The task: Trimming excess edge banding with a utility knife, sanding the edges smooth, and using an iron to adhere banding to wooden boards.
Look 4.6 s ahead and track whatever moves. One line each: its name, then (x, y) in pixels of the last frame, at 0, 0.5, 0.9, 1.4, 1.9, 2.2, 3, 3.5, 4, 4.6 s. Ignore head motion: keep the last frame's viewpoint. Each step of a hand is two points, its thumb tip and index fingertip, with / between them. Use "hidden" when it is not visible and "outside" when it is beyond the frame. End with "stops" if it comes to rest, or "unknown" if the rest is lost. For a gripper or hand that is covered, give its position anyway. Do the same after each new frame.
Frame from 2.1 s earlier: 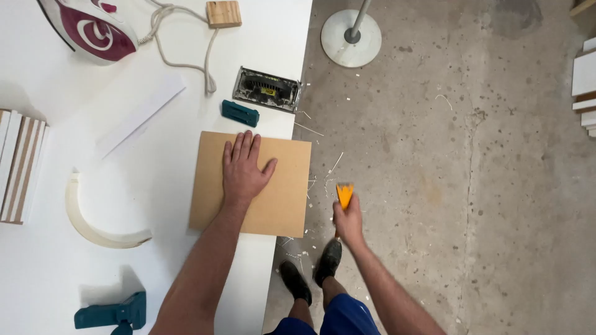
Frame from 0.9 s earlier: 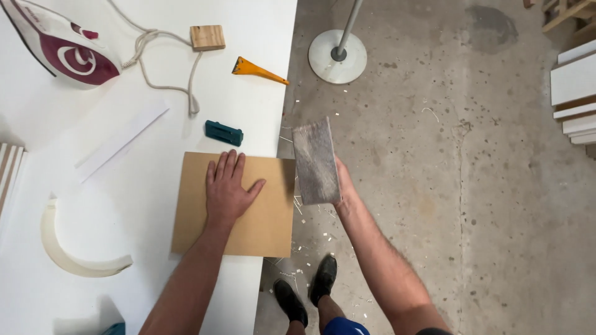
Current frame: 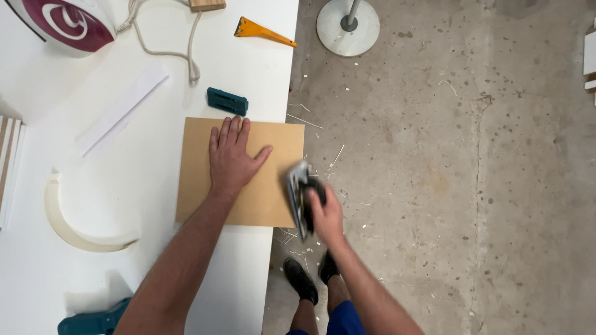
hand sander with black handle: (303, 199) (305, 219) (299, 217) (294, 202) (303, 159) (307, 216) (299, 215) (295, 178) (295, 131) (288, 200)
left hand: (270, 148)/(248, 121) (271, 147)/(248, 121) (270, 146)/(247, 120) (258, 139)/(249, 121) stops
right hand: (311, 189)/(313, 185) (309, 211)/(309, 207) (304, 211)/(308, 210) (298, 200)/(307, 201) (310, 147)/(313, 148) (310, 209)/(310, 206) (304, 212)/(309, 207) (300, 174)/(309, 173) (300, 120)/(308, 125) (292, 208)/(301, 206)

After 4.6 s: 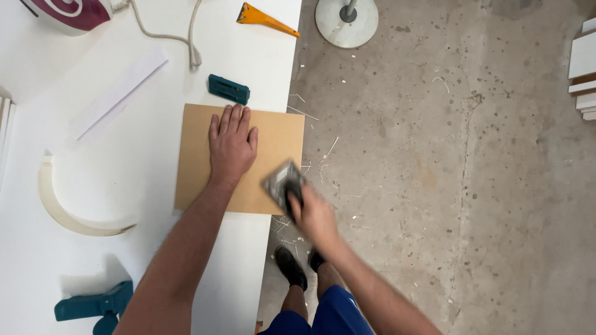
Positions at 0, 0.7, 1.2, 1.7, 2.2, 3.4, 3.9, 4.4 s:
hand sander with black handle: (287, 190) (306, 128) (299, 145) (344, 165) outside outside stops
tan board with white banded edge: (240, 159) (239, 159) (239, 159) (239, 162) (235, 156) (164, 151) (160, 161) (56, 147)
left hand: (256, 128)/(248, 109) (256, 128)/(248, 109) (257, 128)/(249, 109) (256, 130)/(248, 116) (287, 181)/(277, 144) (154, 218)/(143, 245) (127, 218)/(140, 236) (109, 315)/(110, 288)
right hand: (288, 197)/(297, 196) (312, 116)/(315, 115) (301, 136)/(308, 136) (344, 176)/(350, 160) outside (190, 66)/(127, 33) (154, 140)/(150, 112) (44, 44)/(26, 45)

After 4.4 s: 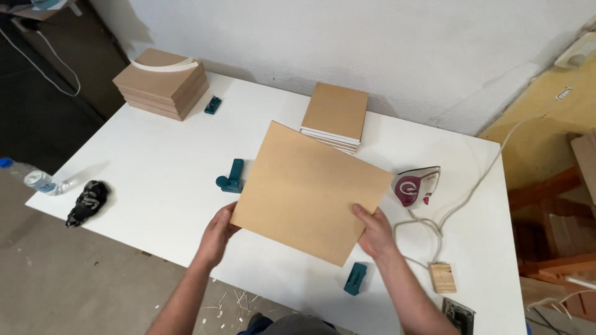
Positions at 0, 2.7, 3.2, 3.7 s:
tan board with white banded edge: (310, 193) (336, 111) stops
right hand: (351, 203)/(352, 195) (296, 142)/(311, 126) (338, 155)/(361, 146) (269, 243)/(261, 254)

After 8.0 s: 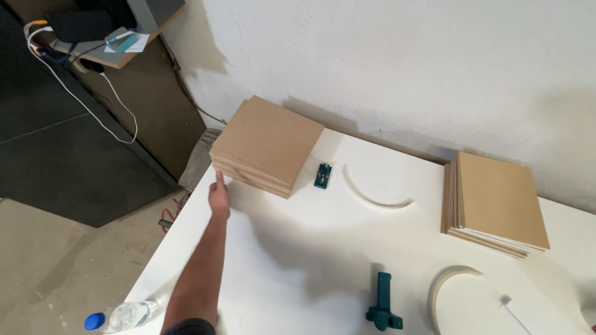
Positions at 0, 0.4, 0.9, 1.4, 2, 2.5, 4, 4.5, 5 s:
stack of plain brown boards: (266, 144) (266, 144) (270, 150) (276, 189) (285, 268) (285, 281) stops
plain brown board: (266, 139) (266, 139) (270, 145) (277, 185) (287, 271) (289, 280) outside outside outside
left hand: (217, 172)/(225, 183) (207, 151)/(214, 161) (220, 148)/(217, 159) (218, 194)/(216, 201) (216, 282)/(216, 278) (254, 329)/(241, 306) outside outside outside

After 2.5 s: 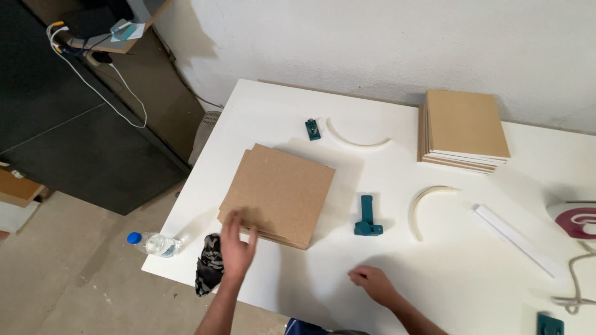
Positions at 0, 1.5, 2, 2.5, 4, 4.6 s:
plain brown board: (278, 192) (343, 203) (465, 265) (488, 261) (494, 263) (500, 269)
white edge banding strip: hidden hidden hidden hidden (424, 197) (472, 187)
left hand: (254, 228)/(242, 213) (335, 203)/(329, 198) (437, 249)/(430, 234) (461, 260)/(454, 248) (410, 213)/(407, 219) (472, 224)/(471, 223)
right hand: (353, 273)/(351, 275) (443, 307)/(441, 310) (531, 260)/(540, 266) (546, 259)/(548, 258) (566, 261)/(563, 254) (573, 266)/(569, 258)

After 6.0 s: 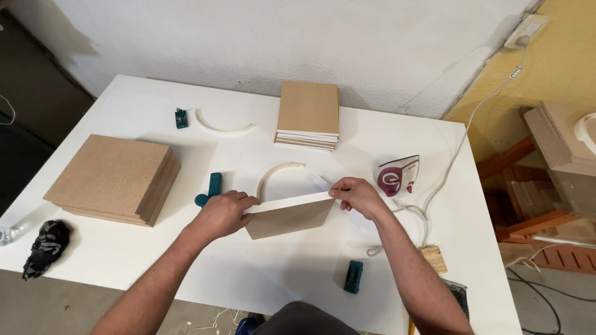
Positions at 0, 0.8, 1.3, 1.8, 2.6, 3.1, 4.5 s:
white edge banding strip: (290, 201) (289, 201) (287, 202) (287, 205) (286, 204) (287, 205) (263, 204)
folded white paper strip: (324, 184) (324, 184) (324, 184) (324, 184) (324, 184) (347, 196) (316, 196)
left hand: (247, 215)/(256, 207) (238, 215)/(243, 211) (256, 222)/(251, 216) (280, 220)/(282, 207) (276, 213)/(278, 211) (277, 212)/(280, 210) (238, 207)/(236, 197)
right hand: (333, 196)/(331, 193) (332, 193)/(331, 192) (329, 194)/(328, 191) (330, 196)/(331, 192) (335, 187)/(335, 187) (360, 205)/(360, 199) (314, 201)/(309, 200)

